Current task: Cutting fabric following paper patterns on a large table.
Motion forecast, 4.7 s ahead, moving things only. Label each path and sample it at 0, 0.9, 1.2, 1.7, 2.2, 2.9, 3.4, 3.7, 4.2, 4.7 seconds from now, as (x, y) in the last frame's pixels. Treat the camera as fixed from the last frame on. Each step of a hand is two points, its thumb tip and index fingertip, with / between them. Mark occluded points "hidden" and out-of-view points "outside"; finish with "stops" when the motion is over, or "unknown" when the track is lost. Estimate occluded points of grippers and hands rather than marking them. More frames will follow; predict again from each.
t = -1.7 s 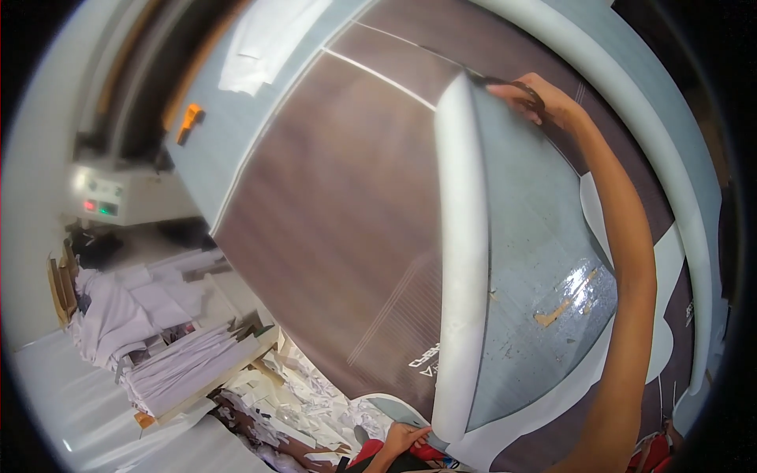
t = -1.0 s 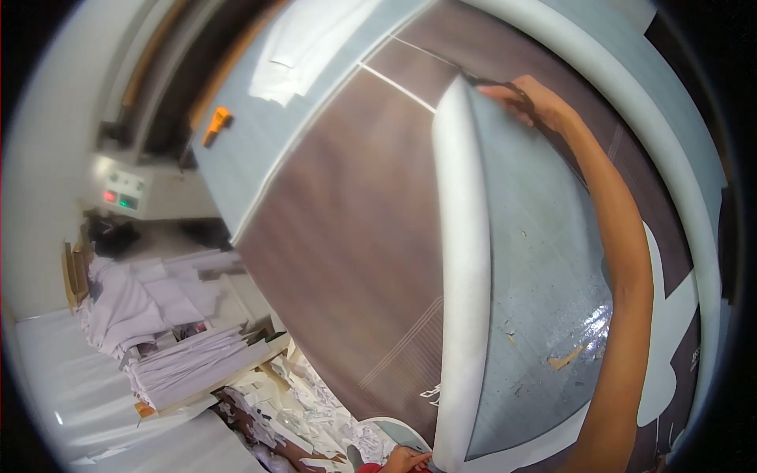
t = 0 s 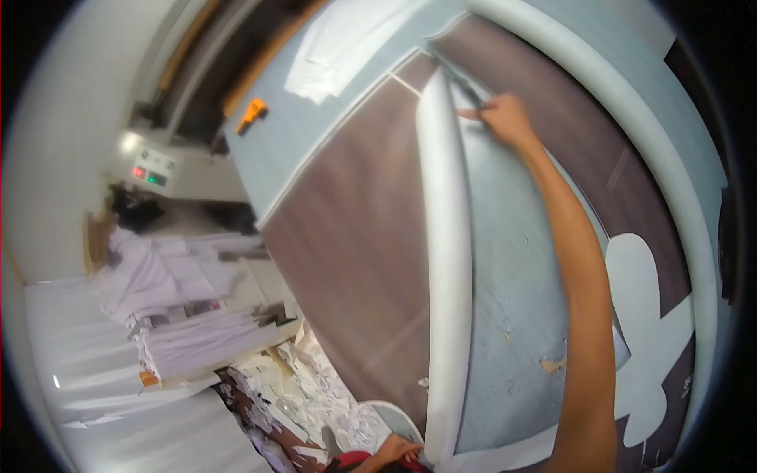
large black scissors: (470, 93) (514, 393) (498, 465) outside outside outside outside outside outside outside
large brown printed panel with curled edge and white logo: (367, 242) (349, 313) (329, 274) (326, 314) (402, 254) (367, 192) stops
white T-shaped paper offcut: (639, 372) (639, 372) (639, 372) (639, 372) (639, 372) (639, 372) (511, 412) (510, 412) (523, 410) (536, 412)
left hand: (418, 444)/(415, 453) (313, 377)/(296, 356) (303, 356)/(310, 351) (271, 359)/(273, 358) (314, 299)/(320, 293) outside outside outside stops
right hand: (475, 113)/(491, 123) (486, 401)/(489, 418) (479, 460)/outside outside outside outside outside outside outside outside

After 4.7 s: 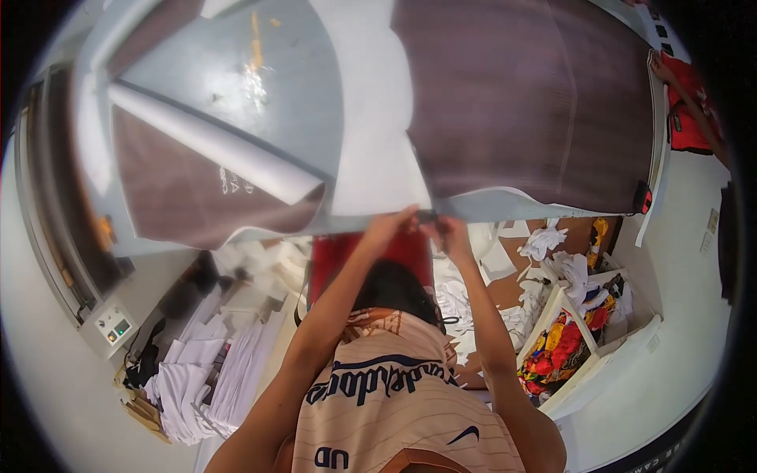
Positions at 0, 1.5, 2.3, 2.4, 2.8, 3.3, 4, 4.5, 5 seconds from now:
large black scissors: (427, 214) (388, 72) (380, 27) (383, 23) (382, 21) (383, 26) outside outside (488, 24)
white T-shaped paper offcut: (376, 95) (357, 40) (343, 33) (347, 31) (348, 31) (356, 32) (345, 7) (355, 33) (350, 11)
left hand: (413, 206)/(412, 213) (386, 207)/(394, 210) (385, 207)/(390, 209) (387, 207)/(390, 209) (389, 206)/(390, 211) (389, 207)/(390, 212) (365, 234)/(366, 228) (382, 217)/(381, 235) (406, 19)/(396, 6)
right hand: (434, 221)/(427, 227) (371, 87)/(389, 112) (364, 30)/(373, 58) (365, 24)/(371, 51) (362, 21)/(375, 45) (366, 38)/(379, 61) outside/(573, 29) outside (502, 44)/(507, 49)

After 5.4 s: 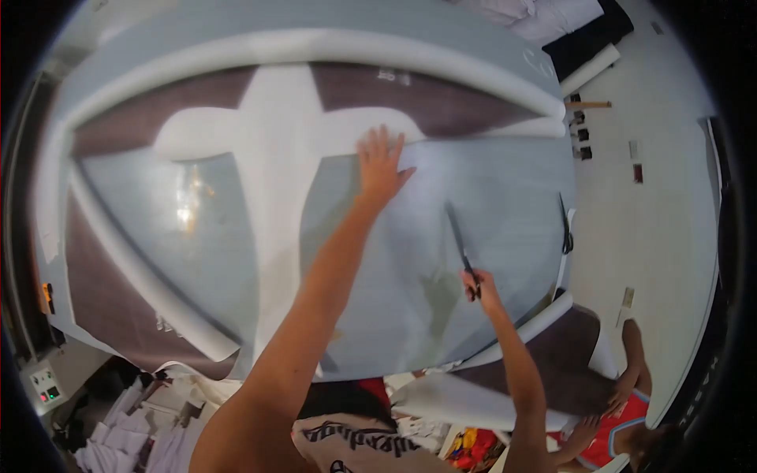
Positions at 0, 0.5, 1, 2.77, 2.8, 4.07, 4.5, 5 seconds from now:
large black scissors: (464, 255) (455, 185) (453, 177) (474, 102) (473, 102) (458, 140) (459, 131) (454, 121)
left hand: (409, 165)/(401, 135) (421, 167)/(417, 143) (420, 166)/(416, 142) (418, 165)/(414, 148) (417, 165)/(411, 148) (412, 164)/(401, 150) stops
right hand: (461, 267)/(467, 279) (454, 201)/(464, 212) (456, 196)/(463, 204) (481, 113)/(495, 115) (481, 113)/(495, 116) (468, 152)/(474, 154) (469, 143)/(477, 142) (466, 132)/(473, 128)

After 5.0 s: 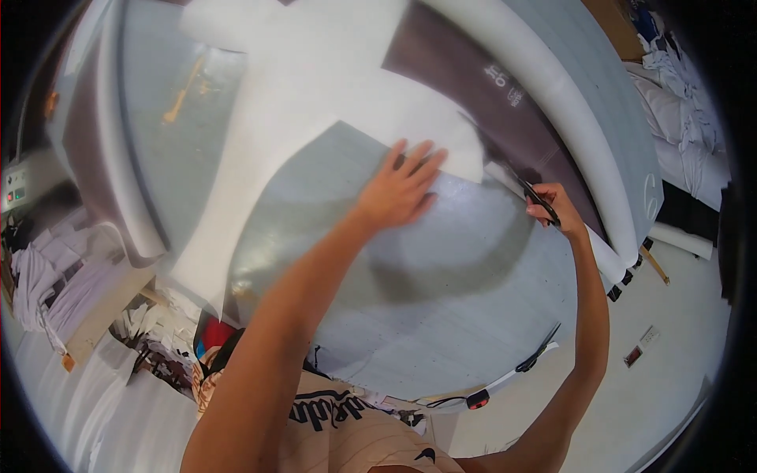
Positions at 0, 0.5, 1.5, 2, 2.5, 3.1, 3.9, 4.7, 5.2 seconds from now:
large black scissors: (523, 184) (513, 165) (482, 114) (389, 74) (354, 55) (324, 44) (317, 38) (295, 9) outside
white T-shaped paper offcut: (270, 136) (270, 136) (270, 136) (270, 136) (270, 136) (270, 136) (270, 136) (273, 125) (275, 119)
left hand: (433, 197)/(434, 171) (434, 197)/(434, 172) (435, 196)/(432, 172) (437, 198)/(436, 170) (436, 197)/(436, 171) (430, 191)/(431, 169) (260, 68)/(253, 37) unknown
right hand: (524, 210)/(536, 210) (518, 191)/(528, 191) (468, 129)/(492, 130) (398, 90)/(430, 109) (367, 62)/(375, 86) (319, 60)/(349, 76) (313, 55)/(342, 68) (293, 18)/(317, 27) (284, 2)/(312, 3)

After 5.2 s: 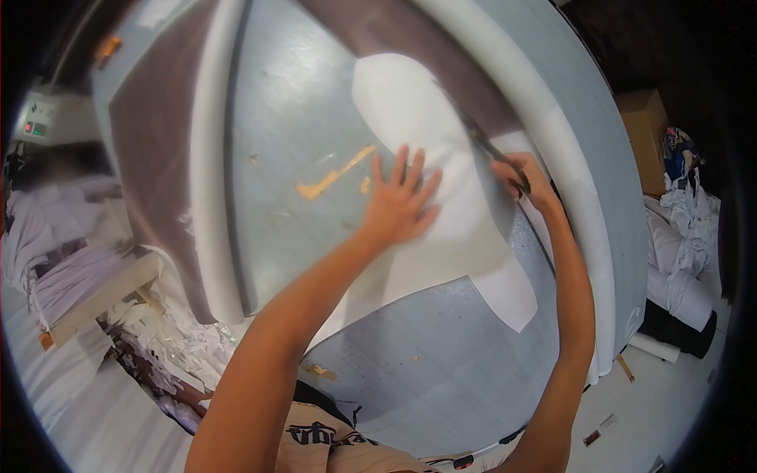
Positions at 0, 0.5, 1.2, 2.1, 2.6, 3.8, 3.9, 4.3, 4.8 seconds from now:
large black scissors: (490, 148) (493, 124) (480, 100) (459, 70) (448, 59) (505, 409) (482, 447) outside outside
white T-shaped paper offcut: (423, 251) (416, 256) (415, 254) (415, 254) (415, 254) (414, 263) (404, 268) (375, 319) (353, 288)
right hand: (490, 165)/(508, 180) (496, 134)/(511, 149) (483, 111)/(502, 122) (480, 87)/(489, 86) (472, 72)/(482, 67) (483, 422)/(484, 426) (460, 459)/(460, 463) outside outside

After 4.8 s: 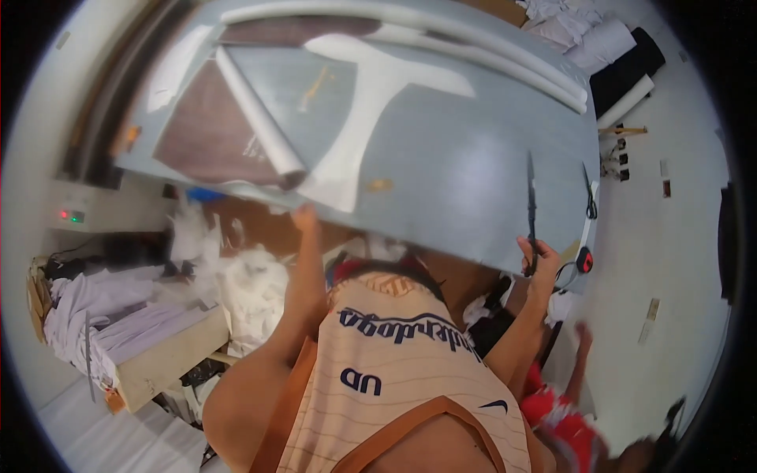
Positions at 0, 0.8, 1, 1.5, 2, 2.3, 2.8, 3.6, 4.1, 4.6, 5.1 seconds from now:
large black scissors: (532, 220) (383, 322) (377, 328) (391, 322) (401, 291) (420, 279) (388, 284) (315, 289) (352, 222) (320, 306) (321, 194)
white T-shaped paper offcut: (367, 106) (381, 107) (397, 121) (416, 118) (416, 118) (416, 118) (433, 114) (429, 129) (439, 149) (414, 225) hidden
left hand: (315, 201)/(303, 203) (323, 198)/(322, 203) (341, 221)/(343, 226) (334, 222)/(328, 211) (365, 227)/(375, 203) (388, 225)/(397, 197) (386, 228)/(399, 197) (357, 195)/(363, 165) (220, 220)/(220, 212) (228, 205)/(230, 200) (225, 196)/(225, 196)
right hand: (520, 240)/(523, 247) (365, 337)/(367, 346) (358, 345)/(361, 355) (370, 334)/(373, 341) (383, 308)/(386, 320) (399, 296)/(403, 310) (367, 304)/(370, 315) (296, 298)/(299, 311) (348, 219)/(346, 223) (314, 333)/(308, 331) (315, 189)/(312, 199)

